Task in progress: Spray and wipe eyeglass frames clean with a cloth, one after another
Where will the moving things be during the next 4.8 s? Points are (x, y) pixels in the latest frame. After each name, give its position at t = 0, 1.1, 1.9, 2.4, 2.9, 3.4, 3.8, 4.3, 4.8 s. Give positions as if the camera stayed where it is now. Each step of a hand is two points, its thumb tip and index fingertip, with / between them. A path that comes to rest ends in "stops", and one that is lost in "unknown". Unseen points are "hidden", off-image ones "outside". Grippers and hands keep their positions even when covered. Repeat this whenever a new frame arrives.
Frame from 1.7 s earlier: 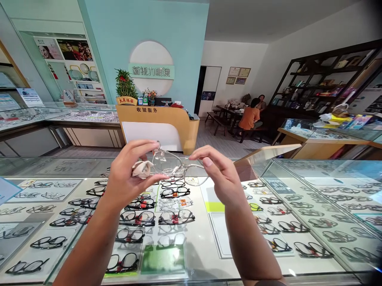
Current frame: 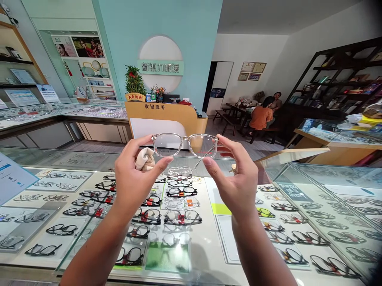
beige cleaning cloth: (144, 160) (142, 159) (144, 159) (147, 160) (148, 158) (149, 160) (153, 165) (154, 170) (153, 163)
left hand: (170, 155)/(154, 140) (169, 156)/(153, 138) (170, 157)/(156, 138) (169, 159)/(157, 137) (171, 158)/(155, 134) (173, 159)/(151, 134) (177, 161)/(153, 139) (179, 165)/(157, 144) (174, 158)/(151, 134)
right hand: (204, 158)/(214, 137) (200, 160)/(210, 141) (202, 161)/(217, 140) (202, 164)/(221, 139) (198, 166)/(218, 141) (201, 163)/(219, 136) (201, 158)/(213, 132) stops

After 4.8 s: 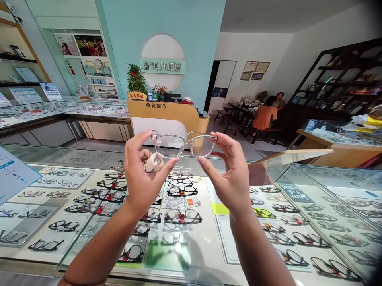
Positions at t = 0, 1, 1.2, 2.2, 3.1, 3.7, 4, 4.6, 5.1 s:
clear-framed eyeglasses with red tag: (184, 145) (186, 146) (187, 148) (191, 154) (186, 154) (183, 156) (187, 168) (188, 154) (179, 147)
beige cleaning cloth: (154, 162) (152, 158) (153, 158) (158, 161) (150, 161) (149, 161) (159, 164) (157, 160) (162, 167)
left hand: (175, 157)/(152, 133) (177, 156)/(153, 131) (180, 159)/(151, 133) (185, 165)/(159, 137) (183, 167)/(154, 138) (180, 171)/(152, 140) (184, 181)/(170, 145) (181, 165)/(170, 145) (182, 163)/(181, 166)
right hand: (200, 158)/(214, 134) (223, 156)/(222, 140) (226, 156)/(226, 142) (231, 151)/(229, 150) (225, 148)/(220, 148) (220, 150)/(216, 150) (197, 162)/(193, 169) (198, 157)/(193, 163) (188, 167)/(179, 158)

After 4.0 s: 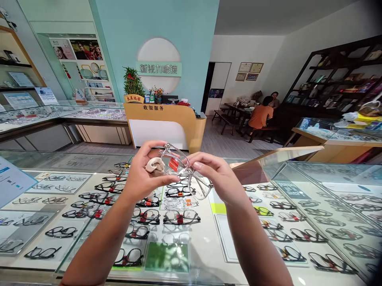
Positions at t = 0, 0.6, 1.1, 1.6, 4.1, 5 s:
clear-framed eyeglasses with red tag: (184, 168) (185, 155) (175, 148) (168, 151) (177, 172) (177, 172)
beige cleaning cloth: (155, 165) (153, 161) (158, 168) (139, 161) (159, 167) (166, 189)
black half-rim eyeglasses: hidden hidden hidden hidden (169, 172) (181, 186)
left hand: (180, 181)/(166, 146) (177, 165)/(165, 147) (178, 163)/(177, 167) (157, 163)/(156, 162) (167, 174)/(163, 174) (178, 186)/(174, 189)
right hand: (192, 162)/(188, 169) (193, 157)/(188, 163) (183, 168)/(175, 159) (185, 173)/(184, 174) (203, 170)/(203, 168) (191, 190)/(192, 182)

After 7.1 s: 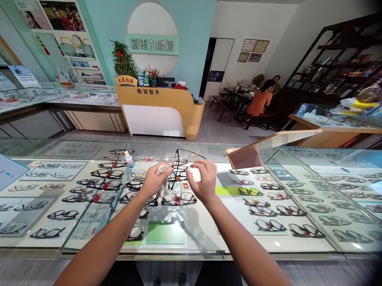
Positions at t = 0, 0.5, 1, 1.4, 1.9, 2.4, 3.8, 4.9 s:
beige cleaning cloth: (162, 175) (164, 174) (161, 173) (157, 174) (165, 180) (168, 189) (178, 202) (178, 202)
black half-rim eyeglasses: (178, 167) (181, 168) (183, 167) (176, 155) (186, 166) (207, 152) (203, 153) (179, 175)
small white spray bottle: (129, 160) (129, 160) (129, 160) (129, 160) (129, 160) (129, 160) (134, 152) (163, 170)
left hand: (173, 167)/(171, 172) (177, 171)/(174, 174) (173, 168)/(171, 170) (166, 162)/(164, 163) (178, 172)/(175, 174) (164, 164)/(173, 162) (143, 153)/(140, 144) (167, 163)/(165, 173)
right hand: (188, 169)/(189, 168) (181, 170)/(193, 157) (190, 171)/(193, 155) (188, 174)/(188, 160) (171, 181)/(172, 174) (194, 163)/(192, 157) (191, 164)/(188, 161) (174, 181)/(167, 185)

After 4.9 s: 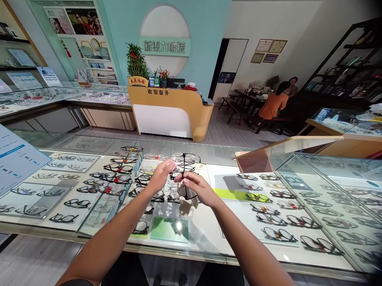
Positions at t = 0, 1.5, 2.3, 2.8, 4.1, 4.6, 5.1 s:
beige cleaning cloth: (187, 200) (187, 200) (187, 200) (187, 200) (179, 189) (183, 190) (187, 193)
black half-rim eyeglasses: (187, 173) (199, 162) (201, 162) (202, 162) (203, 160) (202, 160) (195, 164)
small white spray bottle: (172, 168) (139, 151) (139, 154) stops
left hand: (176, 161)/(174, 171) (143, 153)/(142, 152) (141, 158)/(137, 153) (141, 158)/(137, 153) (184, 170)/(178, 165) (186, 170)/(185, 170) (189, 175)/(191, 172)
right hand: (183, 179)/(175, 182) (195, 166)/(188, 165) (199, 163)/(192, 164) (199, 163)/(192, 162) (200, 162)/(194, 161) (199, 164)/(192, 164) (192, 168)/(184, 167)

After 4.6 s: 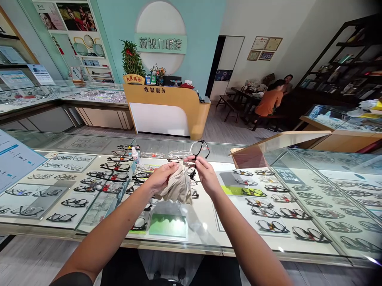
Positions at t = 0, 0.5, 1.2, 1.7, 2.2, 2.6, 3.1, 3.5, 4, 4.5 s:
beige cleaning cloth: (177, 184) (182, 187) (182, 186) (189, 165) (186, 155) (186, 160) (189, 149) (184, 156) (171, 140) (173, 136)
black half-rim eyeglasses: (198, 156) (190, 161) (190, 161) (198, 130) (193, 126) (194, 128) (196, 126) (195, 126) (191, 127) (183, 136)
left hand: (182, 167)/(181, 167) (185, 171)/(187, 169) (190, 183)/(187, 178) (201, 155)/(194, 155) (202, 144)/(193, 139) (190, 137)/(193, 142) (204, 148)/(196, 143) (198, 139)/(197, 144) (169, 119)/(176, 131) (178, 128)/(179, 134)
right hand: (195, 160)/(188, 160) (188, 165)/(180, 163) (189, 165)/(181, 164) (199, 132)/(189, 136) (194, 130)/(181, 133) (193, 133)/(180, 139) (198, 131)/(187, 135) (195, 130)/(185, 135) (195, 130)/(187, 142) (184, 139)/(180, 152)

